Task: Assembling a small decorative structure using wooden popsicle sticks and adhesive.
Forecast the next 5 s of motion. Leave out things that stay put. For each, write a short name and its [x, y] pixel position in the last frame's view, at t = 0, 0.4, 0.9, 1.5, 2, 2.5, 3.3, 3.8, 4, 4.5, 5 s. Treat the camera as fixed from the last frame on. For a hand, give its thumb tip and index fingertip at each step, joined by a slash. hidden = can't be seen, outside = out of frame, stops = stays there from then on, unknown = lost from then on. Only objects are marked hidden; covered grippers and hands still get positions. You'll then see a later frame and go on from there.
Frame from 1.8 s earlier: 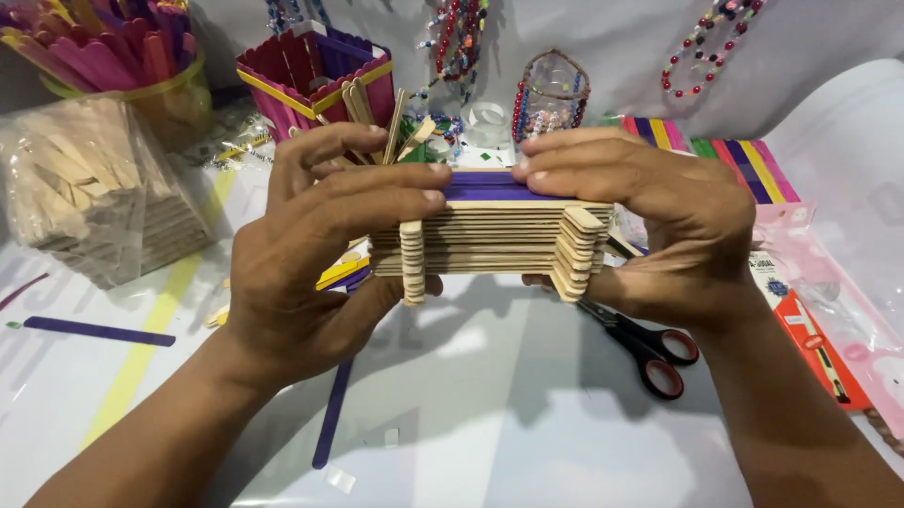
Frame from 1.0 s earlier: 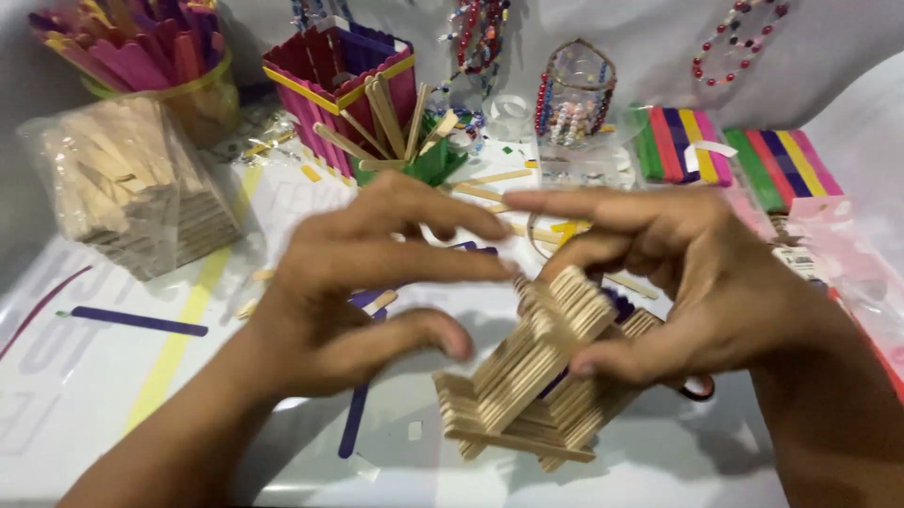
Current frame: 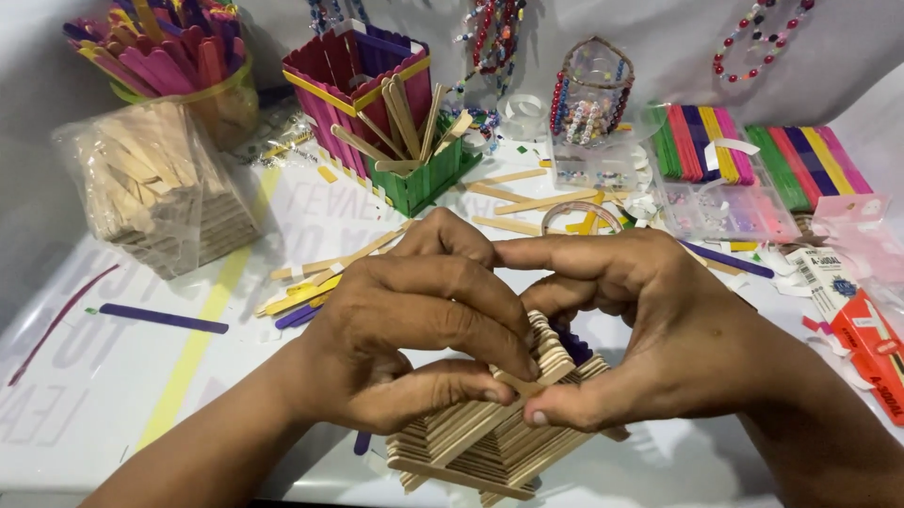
popsicle stick box with purple base: [501, 416] [510, 261] [495, 191] [511, 165] [494, 158] [495, 160] [507, 228] [504, 256] [522, 223] [506, 159] [510, 369]
left hand: [512, 398]/[534, 377] [341, 176]/[411, 112] [453, 228]/[464, 180] [469, 265]/[447, 151] [473, 263]/[459, 185] [464, 259]/[448, 162] [468, 260]/[467, 198] [464, 256]/[448, 223] [470, 263]/[468, 195] [450, 240]/[430, 162] [295, 136]/[392, 129]
right hand: [537, 417]/[491, 253] [576, 229]/[558, 156] [561, 249]/[536, 188] [573, 254]/[555, 172] [566, 215]/[554, 150] [579, 227]/[557, 137] [581, 235]/[552, 178] [584, 249]/[567, 198] [607, 202]/[583, 168] [575, 249]/[557, 173] [553, 315]/[503, 277]

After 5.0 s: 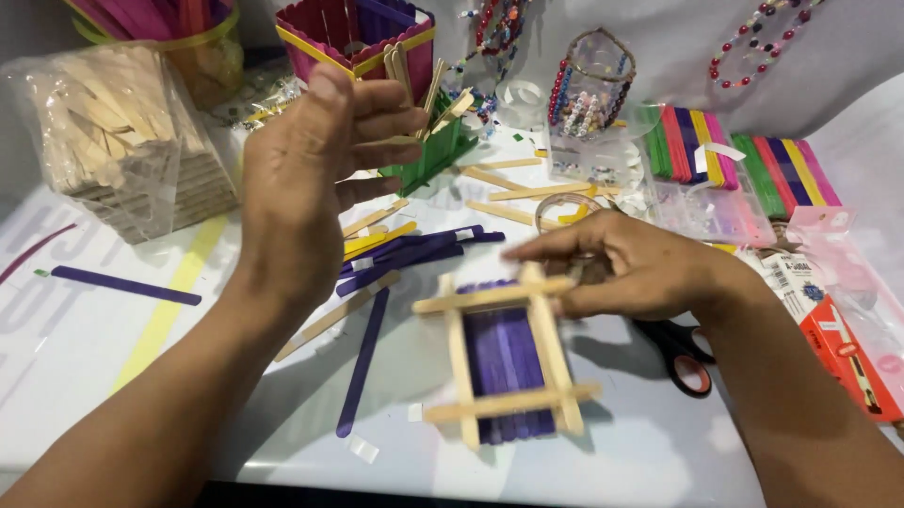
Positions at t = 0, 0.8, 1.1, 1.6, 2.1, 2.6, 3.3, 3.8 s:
popsicle stick box with purple base: [506, 356] [498, 333] [500, 333] [518, 350] [515, 256] [515, 265] [516, 269] [514, 254]
right hand: [554, 302]/[503, 262] [557, 261]/[536, 245] [528, 288]/[521, 251] [531, 293]/[522, 283] [546, 216]/[561, 176] [538, 251]/[523, 241] [533, 286]/[542, 280] [620, 177]/[606, 161]

